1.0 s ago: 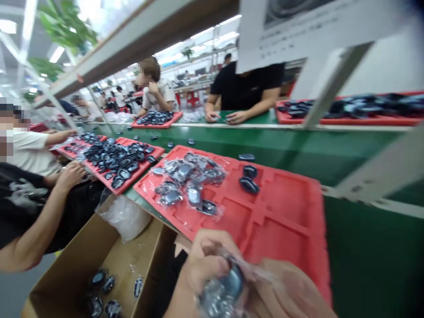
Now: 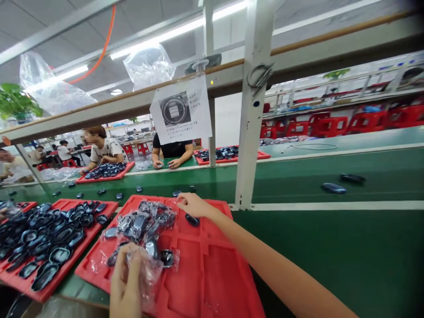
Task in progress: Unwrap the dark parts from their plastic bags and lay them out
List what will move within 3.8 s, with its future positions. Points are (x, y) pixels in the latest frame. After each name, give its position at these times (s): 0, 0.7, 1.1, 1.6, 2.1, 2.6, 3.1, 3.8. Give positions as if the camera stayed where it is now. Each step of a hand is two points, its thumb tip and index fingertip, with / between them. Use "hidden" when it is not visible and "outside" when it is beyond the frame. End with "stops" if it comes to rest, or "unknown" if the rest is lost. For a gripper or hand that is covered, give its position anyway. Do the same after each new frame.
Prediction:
dark oval plastic shell: (167, 258) (167, 248) (150, 251) (150, 272) (151, 252) (173, 207) hidden hidden
dark oval plastic shell: (151, 249) (151, 249) hidden hidden hidden hidden (155, 257) (155, 250)
crumpled clear plastic bags: (154, 272) (138, 275) (149, 278) (155, 302) (153, 279) (140, 262) (127, 283) (144, 278)
right hand: (179, 203)/(176, 202) (168, 251)/(175, 248) (150, 256)/(171, 256) (146, 257)/(174, 270) (153, 249)/(166, 249) (177, 203)/(176, 209) (157, 261)/(148, 258) (153, 238)/(149, 232)

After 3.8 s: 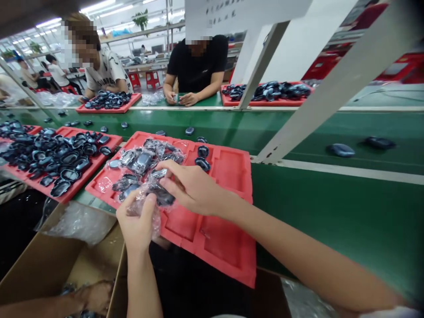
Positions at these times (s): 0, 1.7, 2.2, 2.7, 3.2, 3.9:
dark oval plastic shell: (161, 191) (171, 223) (160, 204) (160, 201) (169, 171) hidden
crumpled clear plastic bags: (147, 212) (161, 235) (153, 224) (163, 228) (156, 210) (146, 219)
left hand: (153, 192)/(149, 190) (154, 216)/(164, 205) (155, 210)/(142, 195) (151, 208)/(148, 191) (147, 187)/(151, 201) (138, 192)/(143, 206)
right hand: (160, 181)/(155, 173) (164, 205)/(164, 189) (160, 201)/(143, 185) (162, 182)/(163, 173) (179, 162)/(165, 155) (164, 164)/(165, 157)

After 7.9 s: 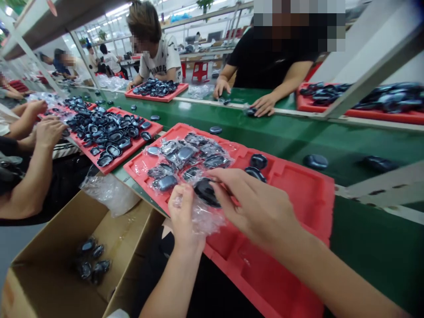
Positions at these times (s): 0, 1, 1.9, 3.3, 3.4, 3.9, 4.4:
dark oval plastic shell: (207, 192) (252, 161) hidden hidden hidden hidden hidden
dark oval plastic shell: hidden hidden (236, 151) (159, 209) (159, 185) (210, 200) (183, 195)
crumpled clear plastic bags: (204, 217) (229, 223) (211, 221) (183, 244) (175, 213) (200, 224) (195, 234)
left hand: (188, 183)/(189, 200) (216, 191)/(211, 204) (224, 203)/(209, 212) (179, 195)/(184, 196) (166, 183)/(161, 185) (212, 205)/(208, 195) (190, 203)/(183, 189)
right hand: (217, 184)/(205, 175) (269, 143)/(259, 126) (225, 146)/(233, 143) (312, 167)/(356, 161) (332, 162)/(385, 158) (225, 194)/(202, 175) (310, 142)/(344, 136)

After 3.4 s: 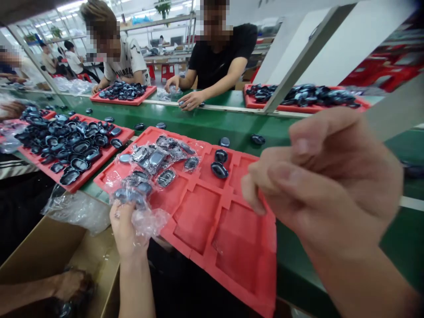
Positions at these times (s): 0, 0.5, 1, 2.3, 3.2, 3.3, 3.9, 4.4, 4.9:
dark oval plastic shell: (129, 197) (178, 202) (151, 204) hidden hidden hidden hidden hidden hidden
bunch of bagged dark shells: (158, 157) (158, 157) (158, 157) (158, 157) (158, 157) (158, 157) (166, 161) (169, 159) (194, 166)
crumpled clear plastic bags: (148, 223) (172, 228) (164, 242) outside hidden hidden hidden hidden hidden
left hand: (135, 193)/(132, 196) (181, 207)/(177, 198) (156, 212)/(151, 197) outside outside outside/(269, 313) (218, 270)/(228, 242) (143, 192)/(127, 178) (146, 193)/(125, 175)
right hand: (250, 163)/(278, 157) (189, 196)/(168, 180) (240, 144)/(260, 138) outside (253, 284)/(236, 269) (196, 221)/(184, 198) (140, 187)/(132, 155) (146, 174)/(142, 155) (198, 185)/(195, 161)

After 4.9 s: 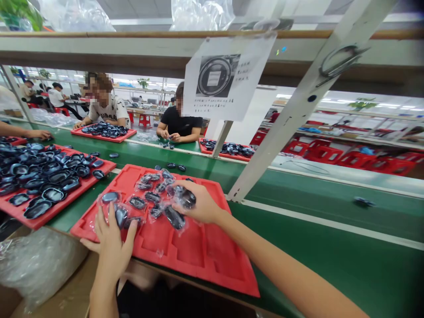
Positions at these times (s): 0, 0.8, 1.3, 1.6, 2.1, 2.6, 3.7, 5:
dark oval plastic shell: hidden (153, 207) (160, 218) (162, 228) (172, 187) hidden hidden hidden
dark oval plastic shell: (122, 217) (120, 223) (120, 223) (120, 223) (120, 223) (124, 223) (144, 216) hidden
dark shell in clear bag: (174, 217) (183, 235) stops
bunch of bagged dark shells: (169, 193) (162, 185) stops
small clear plastic bags: hidden (148, 207) (161, 223) (167, 222) (152, 223) (117, 229) (134, 222) (136, 226)
left hand: (130, 216)/(110, 201) (154, 218)/(144, 203) (158, 215)/(156, 212) (156, 218)/(154, 214) (143, 211)/(142, 221) (123, 229)/(120, 217) (139, 205)/(141, 208) (137, 213)/(139, 210)
right hand: (173, 205)/(171, 186) (163, 203)/(153, 197) (164, 209)/(180, 220) (166, 199)/(177, 215) (170, 183)/(166, 183) (147, 191)/(146, 192) unknown

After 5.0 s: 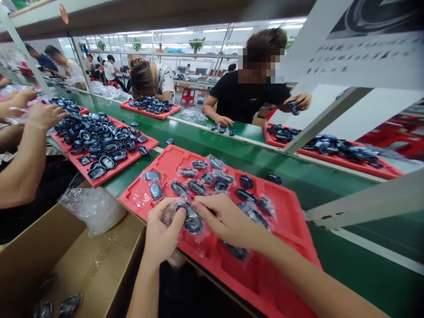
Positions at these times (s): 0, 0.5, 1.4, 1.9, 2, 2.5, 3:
dark oval plastic shell: (189, 217) (206, 218) hidden hidden hidden hidden hidden
dark oval plastic shell: (179, 189) (179, 189) (176, 186) (170, 194) (177, 193) (201, 218) (214, 227)
small clear plastic bags: (180, 221) (188, 223) (154, 216) (167, 211) (174, 213) (190, 232) (207, 246)
left hand: (184, 208)/(184, 203) (196, 210)/(188, 221) (155, 197)/(156, 196) (166, 198)/(166, 204) (172, 197)/(172, 202) (200, 222)/(193, 211) (209, 221)/(210, 221)
right hand: (190, 204)/(207, 222) (214, 211)/(209, 210) (174, 195)/(175, 186) (186, 196)/(192, 206) (185, 196)/(196, 214) (210, 210)/(228, 224) (222, 209)/(239, 225)

